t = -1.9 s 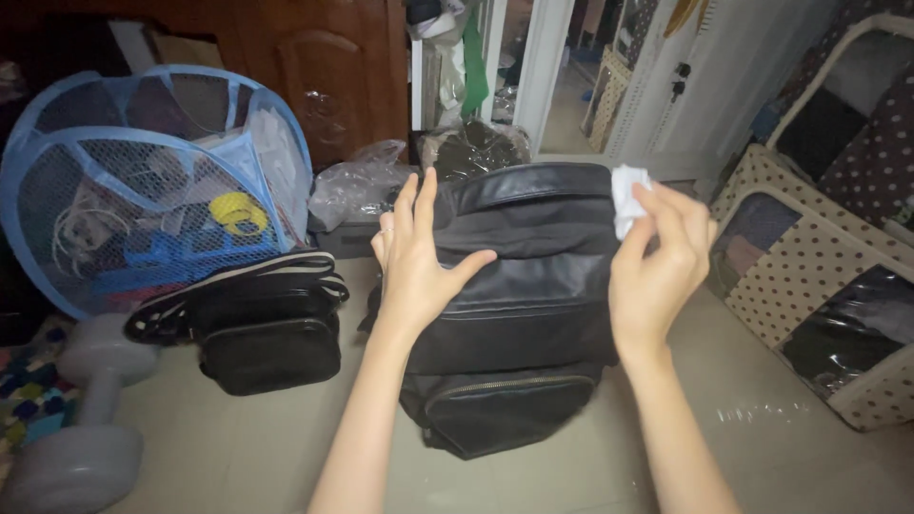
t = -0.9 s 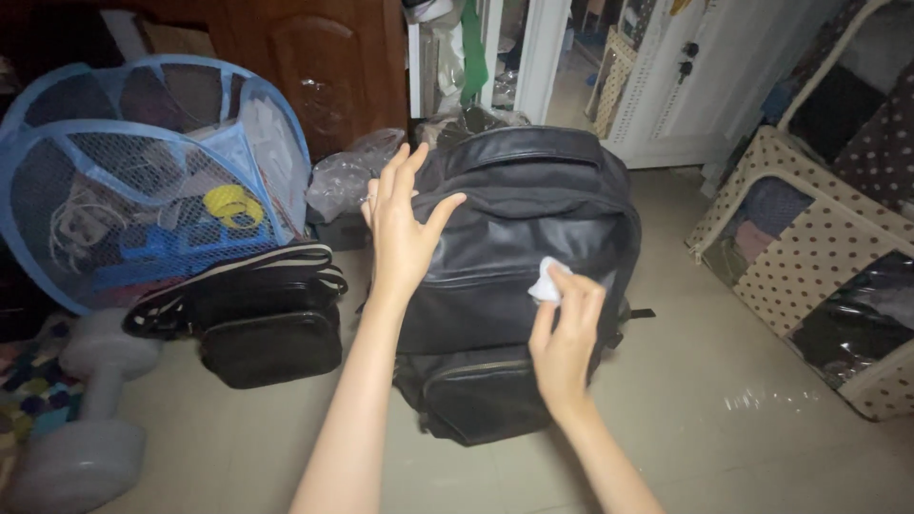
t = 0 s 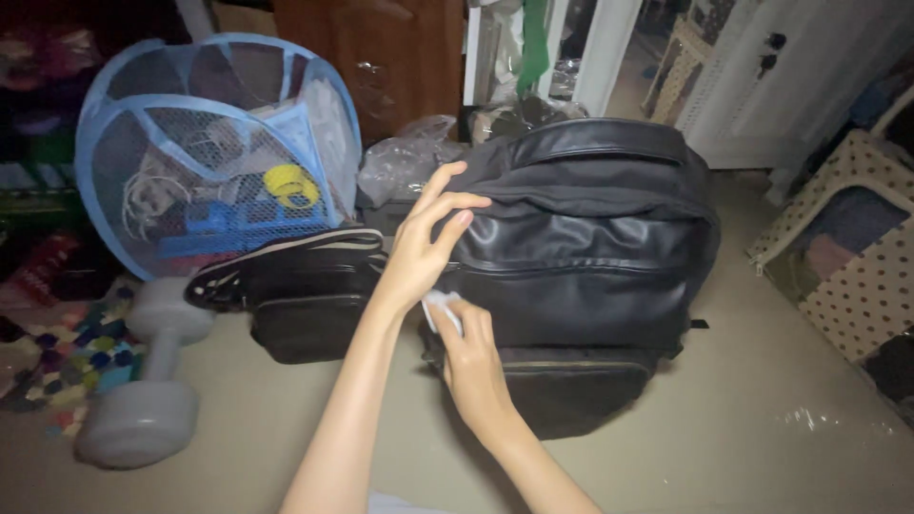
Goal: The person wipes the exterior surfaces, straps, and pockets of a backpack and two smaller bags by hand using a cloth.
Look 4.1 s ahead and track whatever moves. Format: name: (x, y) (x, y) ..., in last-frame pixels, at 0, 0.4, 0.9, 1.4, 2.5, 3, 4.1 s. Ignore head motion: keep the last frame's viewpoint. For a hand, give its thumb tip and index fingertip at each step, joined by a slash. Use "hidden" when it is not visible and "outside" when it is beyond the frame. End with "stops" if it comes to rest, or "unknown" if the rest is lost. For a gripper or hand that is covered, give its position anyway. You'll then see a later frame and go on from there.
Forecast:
small white cloth: (441, 307) (446, 290) (454, 291) (479, 312) (520, 319) (606, 317) (648, 298)
left hand: (466, 213)/(486, 208) (466, 206)/(487, 198) (466, 202)/(487, 196) (466, 198)/(486, 194) (510, 259)/(486, 199) (510, 266)/(486, 202) (513, 269)/(486, 206)
right hand: (464, 345)/(436, 306) (462, 318)/(446, 299) (470, 319)/(455, 301) (499, 334)/(482, 321) (536, 340)/(520, 324) (607, 337)/(600, 325) (651, 319)/(645, 302)

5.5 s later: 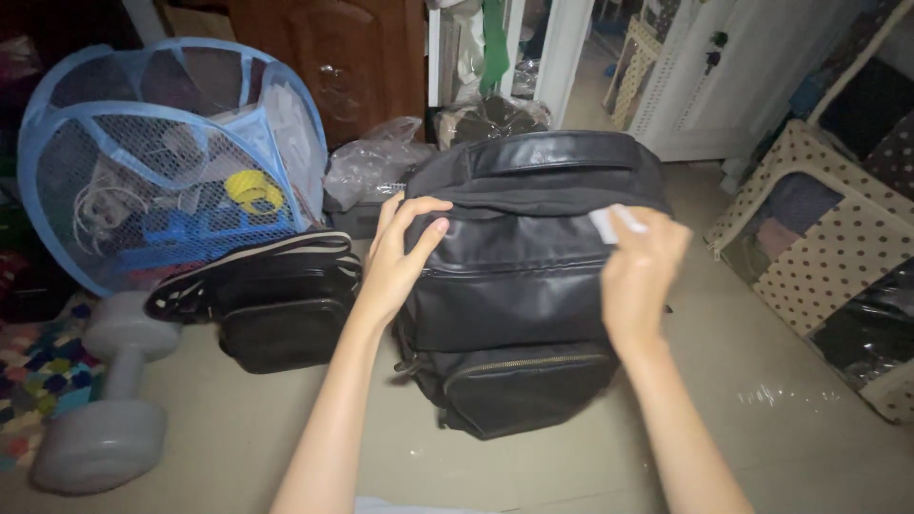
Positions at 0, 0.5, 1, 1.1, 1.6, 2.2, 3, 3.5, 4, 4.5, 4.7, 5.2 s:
small white cloth: (614, 223) (449, 297) (664, 298) (641, 293) (549, 303) (626, 317) (620, 304) (634, 238) (465, 242) (624, 263) (510, 280) (532, 317)
left hand: (442, 218)/(448, 203) (452, 233)/(446, 212) (474, 256)/(448, 209) (476, 265)/(446, 209) (470, 242)/(445, 205) (469, 246)/(444, 208) (467, 243)/(445, 207) (442, 219)/(445, 205) (410, 206)/(445, 203) (470, 258)/(444, 208) (465, 245)/(444, 206) (459, 252)/(444, 214)
right hand: (625, 248)/(606, 223) (468, 324)/(449, 296) (657, 316)/(654, 302) (632, 315)/(631, 294) (555, 330)/(547, 307) (635, 332)/(630, 323) (634, 315)/(626, 306) (637, 262)/(631, 238) (483, 264)/(465, 247) (614, 287)/(624, 260) (510, 308)/(511, 280) (545, 339)/(526, 318)

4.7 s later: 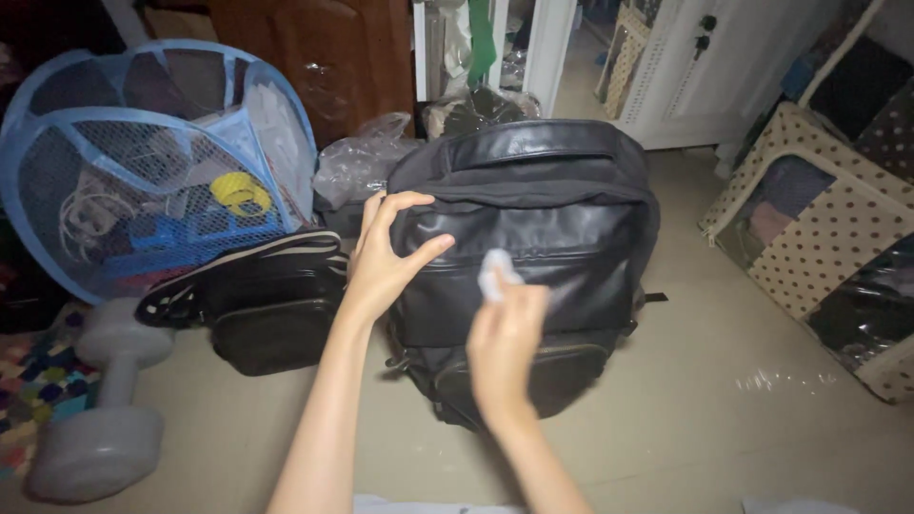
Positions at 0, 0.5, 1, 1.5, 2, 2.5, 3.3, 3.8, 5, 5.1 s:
small white cloth: (497, 273) (522, 308) (554, 301) (527, 296) (479, 296) (578, 269) (406, 333) (404, 326) (412, 335) (409, 315)
left hand: (450, 238)/(428, 200) (444, 246)/(427, 208) (443, 241)/(427, 208) (456, 250)/(428, 202) (458, 267)/(428, 198) (453, 254)/(430, 200) (453, 258)/(429, 198) (449, 262)/(429, 209) (433, 229)/(426, 204) (435, 229)/(427, 197)
right hand: (498, 300)/(498, 273) (535, 330)/(515, 310) (542, 319)/(554, 293) (513, 310)/(526, 287) (468, 317)/(473, 298) (576, 290)/(559, 275) (417, 355)/(399, 340) (425, 349)/(405, 327) (438, 341)/(413, 323) (439, 326)/(415, 306)

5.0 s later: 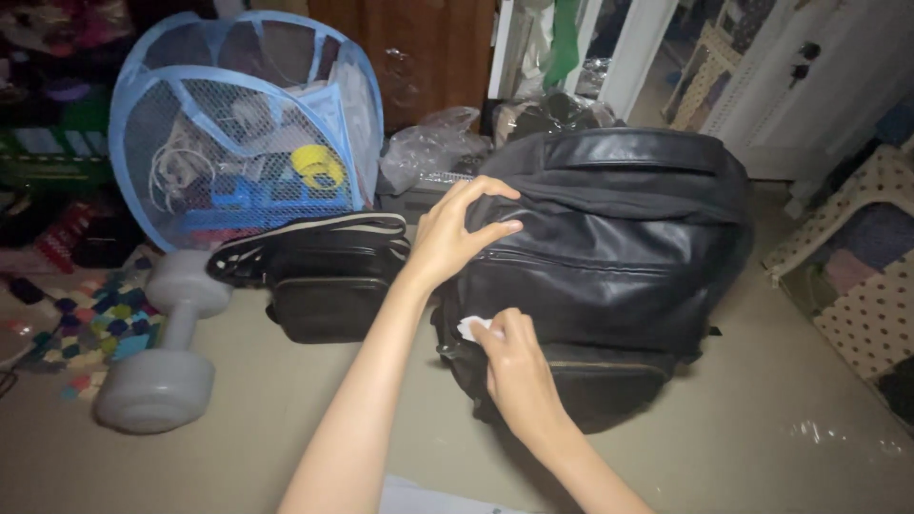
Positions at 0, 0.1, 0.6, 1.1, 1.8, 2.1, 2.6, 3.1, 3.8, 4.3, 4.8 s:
small white cloth: (473, 328) (473, 309) (494, 286) (476, 282) (471, 313) (524, 261) (556, 275) (470, 321) (616, 320) (591, 285) (653, 303)
right hand: (497, 339)/(475, 317) (502, 324)/(481, 301) (513, 303)/(492, 287) (492, 300)/(474, 287) (481, 329)/(467, 318) (530, 282)/(516, 275) (567, 298)/(546, 283) (481, 340)/(476, 323) (631, 330)/(616, 326) (609, 301)/(596, 290) (656, 312)/(658, 302)

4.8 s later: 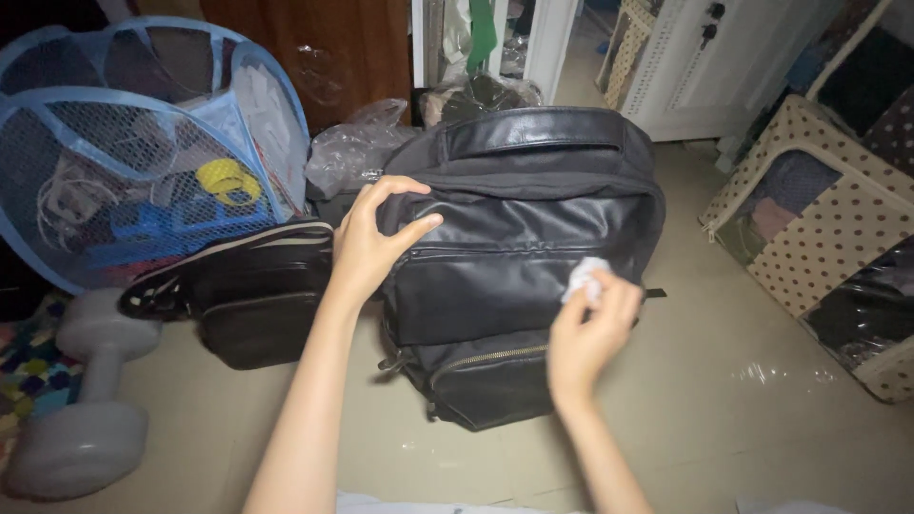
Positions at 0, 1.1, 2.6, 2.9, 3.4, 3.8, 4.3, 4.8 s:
small white cloth: (586, 280) (402, 278) (439, 282) (460, 307) (496, 307) (610, 277) (582, 264) (556, 223)
left hand: (440, 220)/(425, 189) (438, 232)/(427, 185) (405, 255)/(430, 184) (404, 253)/(430, 184) (406, 249)/(429, 186) stops
right hand: (590, 288)/(590, 278) (429, 298)/(410, 292) (465, 300)/(443, 287) (487, 326)/(465, 311) (519, 318)/(501, 307) (610, 287)/(614, 273) (600, 270)/(591, 264) (581, 227)/(563, 220)

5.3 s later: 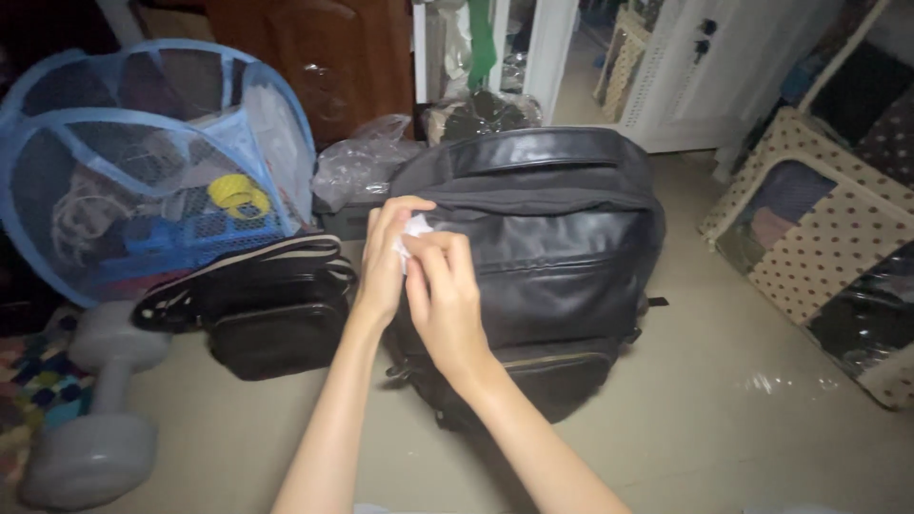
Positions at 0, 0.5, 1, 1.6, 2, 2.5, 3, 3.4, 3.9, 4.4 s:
large black backpack: (521, 276) (517, 277) (522, 271) (518, 249) (509, 225) (495, 203) stops
small white cloth: (414, 233) (574, 226) (620, 262) (573, 273) (555, 233) (538, 192) (583, 207) (445, 277) (520, 322) (497, 268)
left hand: (401, 213)/(430, 202) (408, 202)/(434, 200) (414, 200)/(431, 199) (412, 165)/(429, 168) (417, 135)/(420, 125) (445, 200)/(383, 155) (434, 186)/(381, 176) (430, 187)/(378, 181) stops
right hand: (424, 258)/(411, 249) (586, 238)/(572, 227) (624, 279)/(618, 267) (576, 286)/(575, 269) (522, 254)/(554, 224) (515, 216)/(539, 187) (593, 224)/(590, 203) (466, 294)/(452, 277) (537, 337)/(521, 318) (517, 280)/(507, 274)

